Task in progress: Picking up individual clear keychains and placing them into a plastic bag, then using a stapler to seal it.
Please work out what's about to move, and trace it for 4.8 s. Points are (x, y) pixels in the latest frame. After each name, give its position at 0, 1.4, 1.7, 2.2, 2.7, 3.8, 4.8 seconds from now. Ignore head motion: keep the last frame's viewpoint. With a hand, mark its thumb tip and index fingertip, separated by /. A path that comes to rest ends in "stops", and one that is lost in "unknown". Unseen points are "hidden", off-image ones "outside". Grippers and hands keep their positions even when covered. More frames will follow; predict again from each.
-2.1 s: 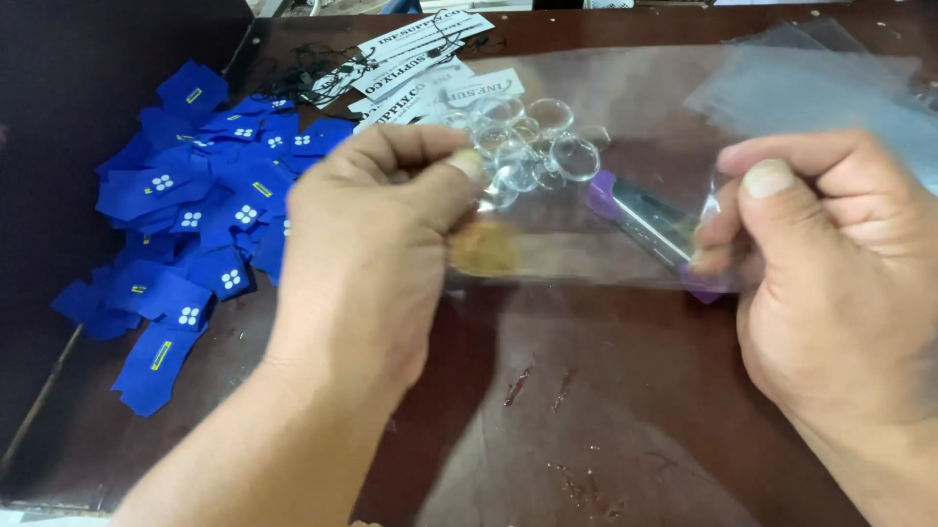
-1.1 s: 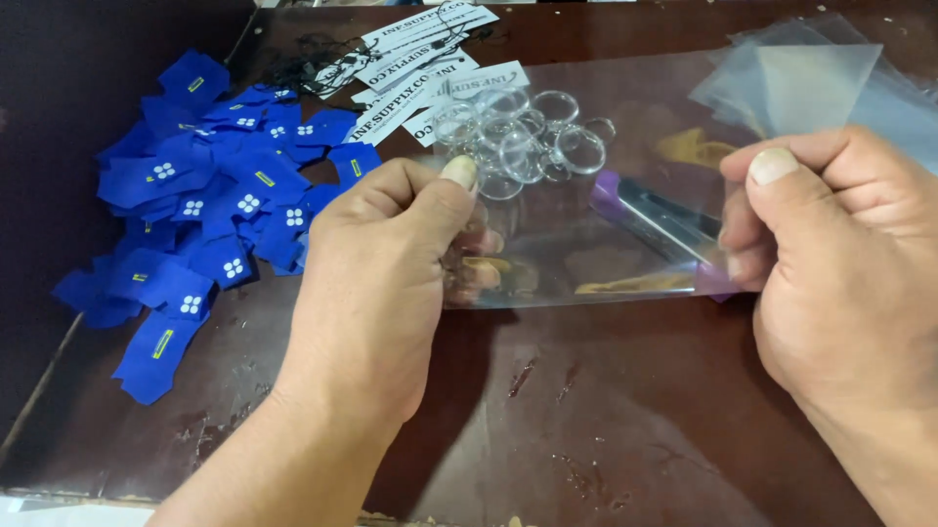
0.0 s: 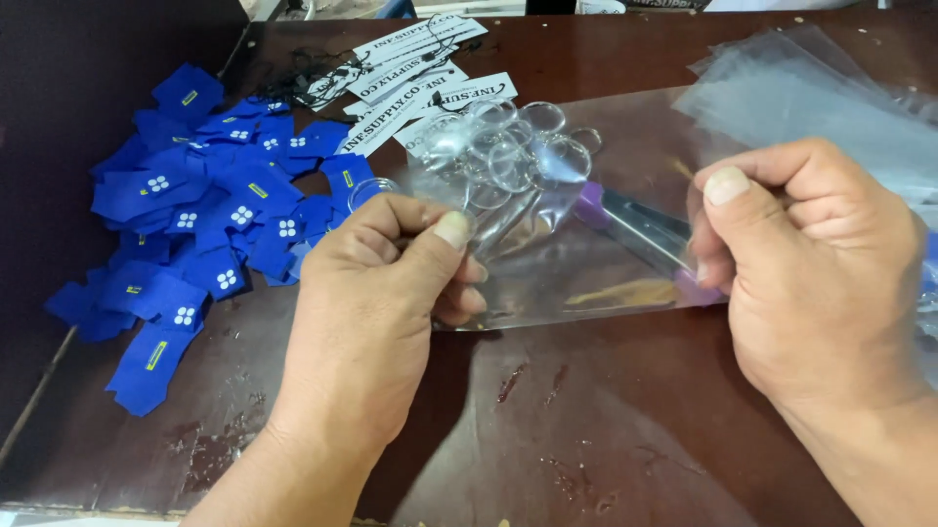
clear plastic bag: (601, 208) (618, 223) (599, 237) (603, 244) (597, 254) (540, 309) (546, 331)
purple and metal stapler: (645, 239) (645, 239) (645, 239) (645, 239) (645, 239) (663, 234) (738, 241)
left hand: (457, 223)/(462, 225) (474, 220)/(474, 243) (463, 207)/(456, 257) (471, 225)/(469, 240) (462, 214)/(461, 237) (513, 184)/(507, 202) (501, 183)/(489, 204)
right hand: (718, 174)/(708, 192) (713, 174)/(702, 189) (714, 171)/(704, 192) (709, 176)/(702, 190) (703, 190)/(701, 206) (645, 243)/(639, 191) (542, 171)/(544, 178)

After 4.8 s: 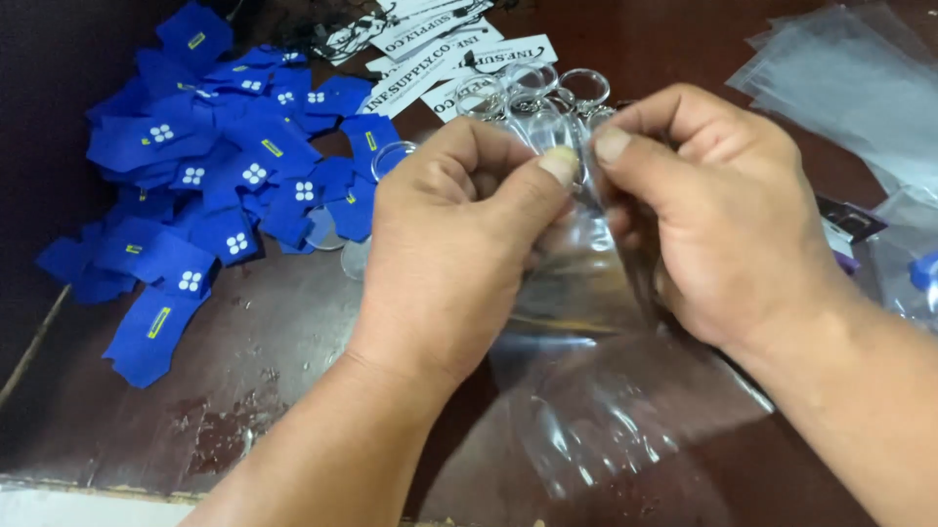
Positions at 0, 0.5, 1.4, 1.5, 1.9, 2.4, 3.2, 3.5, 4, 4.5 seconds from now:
clear plastic bag: (594, 315) (602, 296) (617, 286) (584, 307) (605, 322) (603, 319) (604, 286) (590, 298) (596, 309) (596, 345)
left hand: (560, 147)/(543, 169) (574, 175)/(564, 200) (567, 176)/(563, 202) (564, 168)/(560, 193) (565, 173)/(568, 196) (559, 169)/(569, 189) (509, 113)/(517, 165) (527, 130)/(534, 180) (544, 151)/(547, 203) (569, 169)/(560, 214)
right hand: (599, 138)/(602, 145) (632, 129)/(628, 151) (622, 141)/(633, 175) (613, 152)/(625, 184) (645, 130)/(630, 139) (593, 173)/(606, 179) (676, 306)/(676, 309) (713, 265)/(683, 289) (637, 157)/(641, 171) (614, 199)/(624, 226)

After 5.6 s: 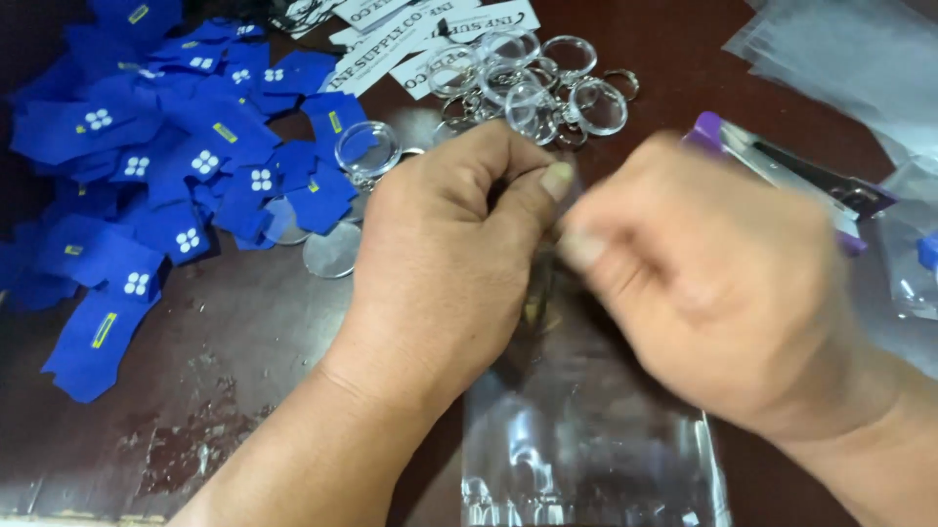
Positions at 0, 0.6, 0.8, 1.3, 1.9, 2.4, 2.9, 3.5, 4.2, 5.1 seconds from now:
clear plastic bag: (579, 359) (621, 328) (627, 327) (621, 302) (619, 344) (622, 325) (625, 334) (606, 343) (620, 331) (617, 331)
left hand: (555, 177)/(556, 209) (556, 176)/(560, 212) (562, 174)/(570, 207) (544, 155)/(548, 191) (558, 171)/(566, 203) (559, 168)/(564, 210) (555, 170)/(555, 208) (557, 173)/(562, 205) (551, 165)/(555, 200) (560, 169)/(568, 199)
right hand: (618, 177)/(621, 192) (636, 153)/(639, 168) (648, 145)/(651, 176) (684, 103)/(668, 132) (643, 148)/(651, 165) (646, 148)/(652, 163) (644, 148)/(657, 155) (613, 179)/(624, 200) (643, 154)/(653, 161) (653, 134)/(649, 119)

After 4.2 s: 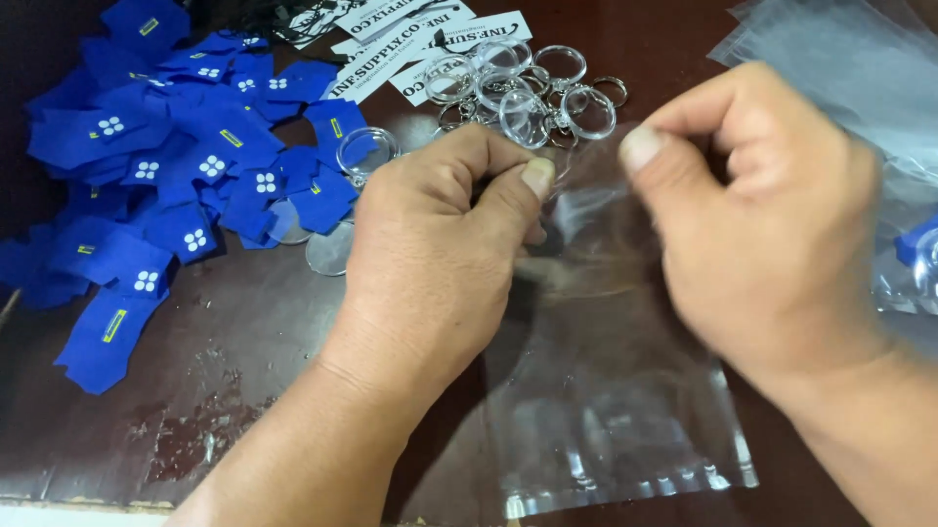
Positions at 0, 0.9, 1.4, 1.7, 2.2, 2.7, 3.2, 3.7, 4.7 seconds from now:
clear plastic bag: (604, 325) (601, 326) (588, 310) (578, 312) (577, 314) (580, 319) (572, 312) (565, 315) (581, 269)
left hand: (535, 169)/(540, 202) (543, 173)/(551, 201) (545, 174)/(558, 159) (538, 168)/(534, 203) (546, 168)/(535, 196) (550, 172)/(541, 200) (545, 168)/(533, 203) (528, 158)/(524, 202) (542, 169)/(511, 192)
right hand: (622, 158)/(631, 164) (631, 139)/(628, 125) (639, 129)/(658, 134) (647, 124)/(640, 119) (634, 136)/(644, 147) (627, 138)/(631, 151) (632, 138)/(641, 133) (649, 121)/(644, 131) (692, 30)/(647, 31)

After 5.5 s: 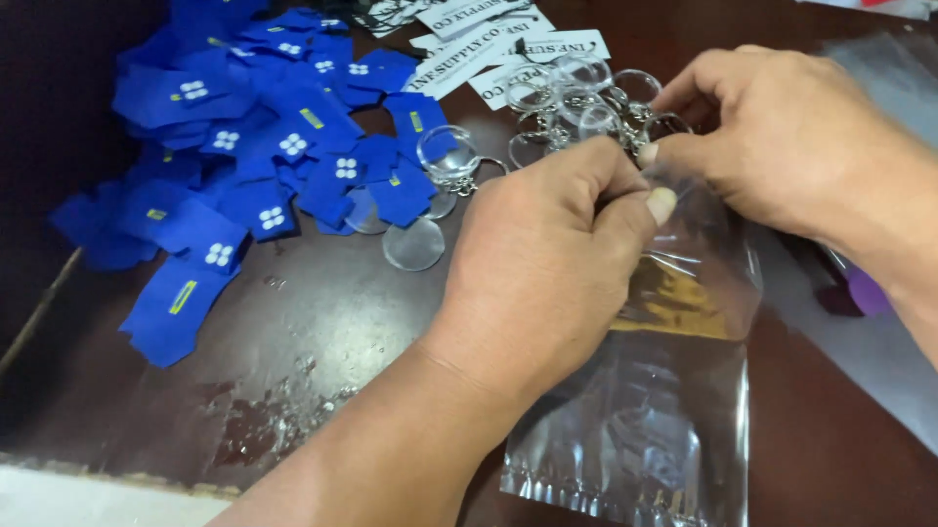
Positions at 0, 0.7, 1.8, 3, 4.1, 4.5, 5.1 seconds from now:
clear round keychain with metal ring: (663, 135) hidden (819, 137) (792, 143) (781, 148) (819, 111) (849, 108)
left hand: (650, 199)/(628, 241) (645, 189)/(620, 232) (640, 183)/(616, 233) (640, 191)/(624, 236) (644, 190)/(626, 238) (647, 195)/(619, 244) (652, 197)/(627, 244)

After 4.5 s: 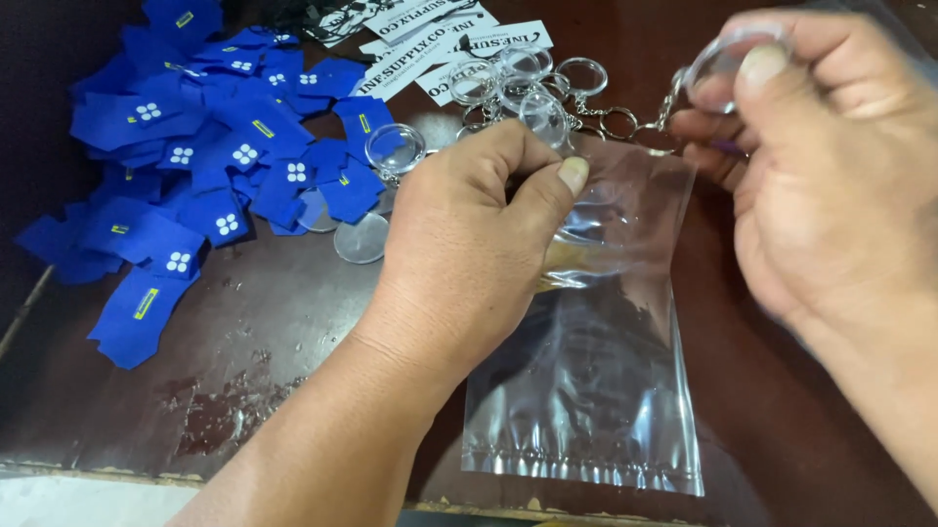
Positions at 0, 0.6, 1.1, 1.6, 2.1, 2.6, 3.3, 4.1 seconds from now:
clear plastic bag: (586, 315) (590, 309) (590, 312) (589, 313) (589, 310) (591, 296) (586, 303) (590, 310)
clear round keychain with metal ring: (733, 70) (757, 63) (742, 72) (714, 85) (748, 61) (753, 65) (680, 126) (708, 81)
left hand: (572, 167)/(548, 216) (579, 169)/(557, 216) (577, 175)/(557, 215) (578, 173)/(559, 215) (573, 173)/(556, 216) (564, 158)/(558, 201) (570, 165)/(563, 202) (569, 166)/(555, 206)
right hand: (753, 47)/(748, 43) (767, 43)/(758, 46) (704, 78)/(738, 69) (702, 80)/(713, 82) (729, 56)/(749, 63) (763, 45)/(745, 51) (685, 96)/(695, 76) (702, 102)/(729, 51)

